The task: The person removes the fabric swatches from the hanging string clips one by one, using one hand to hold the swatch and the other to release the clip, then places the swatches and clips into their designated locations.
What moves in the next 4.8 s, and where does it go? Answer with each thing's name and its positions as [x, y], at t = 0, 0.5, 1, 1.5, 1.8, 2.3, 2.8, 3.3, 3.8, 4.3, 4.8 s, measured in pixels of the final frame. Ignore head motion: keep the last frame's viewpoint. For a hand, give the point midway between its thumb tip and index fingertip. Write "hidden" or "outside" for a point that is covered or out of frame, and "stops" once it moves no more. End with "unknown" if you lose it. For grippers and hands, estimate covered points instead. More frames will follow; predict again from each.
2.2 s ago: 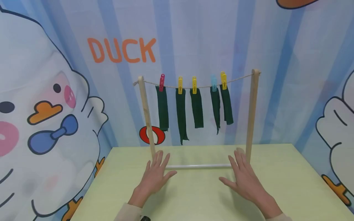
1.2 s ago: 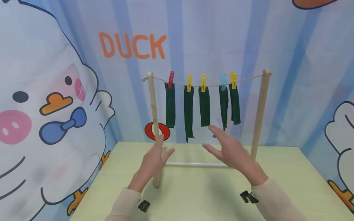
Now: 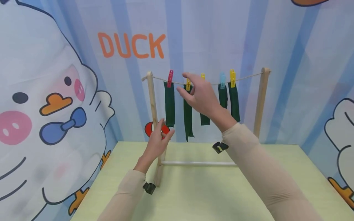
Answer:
dark green fabric strip: [170, 104] [170, 104] [170, 104] [172, 105] [172, 105] [172, 105] [171, 105] [171, 105] [171, 103] [170, 115] [170, 118]
red clothespin: [170, 79] [170, 79] [170, 79] [170, 76] [170, 78] [171, 79] [171, 79] [170, 82] [169, 82] [170, 76] [178, 78]
left hand: [170, 123] [169, 121] [171, 119] [174, 122] [174, 126] [173, 117] [173, 115] [172, 114] [170, 112] [170, 113] [170, 117]
right hand: [179, 85] [170, 77] [167, 76] [168, 77] [167, 77] [167, 78] [169, 79] [168, 80] [167, 78] [169, 72] [176, 75]

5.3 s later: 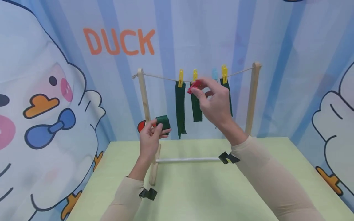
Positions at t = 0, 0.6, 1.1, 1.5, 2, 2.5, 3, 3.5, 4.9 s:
dark green fabric strip: [163, 122] [166, 142] [167, 153] [168, 165] [169, 176] [167, 179] [167, 186] [164, 191] [160, 193]
red clothespin: [194, 87] [233, 120] [246, 148] [250, 164] [252, 182] [254, 185] [252, 191] [254, 202] [256, 201]
left hand: [164, 121] [165, 139] [166, 148] [168, 159] [169, 164] [166, 166] [167, 175] [162, 185] [160, 185]
right hand: [191, 88] [226, 121] [238, 144] [241, 158] [241, 171] [242, 174] [242, 179] [244, 188] [245, 187]

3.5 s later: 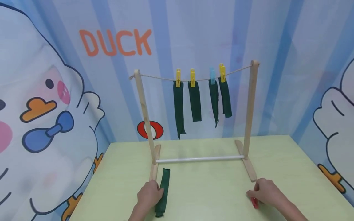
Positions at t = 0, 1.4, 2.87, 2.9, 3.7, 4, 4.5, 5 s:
left hand: [163, 186] [161, 185] [168, 145] [168, 144] [169, 132] [168, 131] [171, 124] [173, 119]
right hand: [245, 187] [246, 186] [223, 140] [222, 139] [207, 116] [203, 109] [194, 96] [187, 84]

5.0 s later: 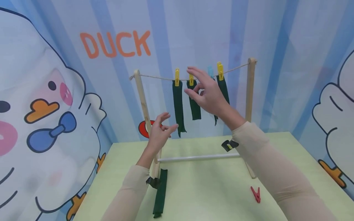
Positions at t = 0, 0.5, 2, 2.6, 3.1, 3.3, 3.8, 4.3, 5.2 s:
left hand: [173, 118] [174, 113] [178, 107] [178, 106] [178, 107] [179, 107] [178, 107] [178, 107] [174, 109]
right hand: [185, 83] [177, 76] [174, 74] [174, 74] [174, 76] [172, 78] [172, 78] [172, 74] [176, 71]

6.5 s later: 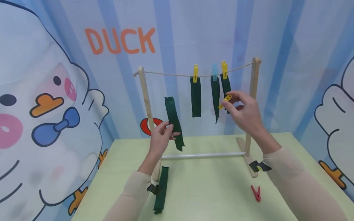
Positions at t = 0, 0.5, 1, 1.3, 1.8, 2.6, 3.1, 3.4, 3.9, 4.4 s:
long dark green fabric strip: [174, 123] [176, 137] [177, 147] [177, 154] [177, 157] [177, 168] [177, 178] [177, 183] [176, 188] [176, 191]
yellow clothespin: [225, 101] [240, 125] [252, 142] [258, 152] [260, 158] [261, 169] [264, 175] [264, 180] [265, 184] [266, 194]
left hand: [173, 122] [173, 131] [173, 139] [174, 143] [174, 146] [174, 149] [175, 159] [174, 162] [175, 169] [175, 173]
right hand: [220, 101] [234, 122] [245, 136] [250, 143] [251, 148] [251, 158] [254, 164] [255, 169] [255, 172] [256, 181]

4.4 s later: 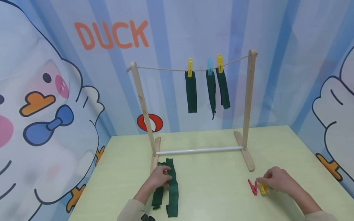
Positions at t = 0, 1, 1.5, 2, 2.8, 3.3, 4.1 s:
left hand: [172, 169] [171, 171] [171, 172] [170, 171] [169, 163] [169, 155] [171, 135]
right hand: [253, 175] [253, 180] [253, 179] [254, 177] [253, 164] [247, 155] [230, 135]

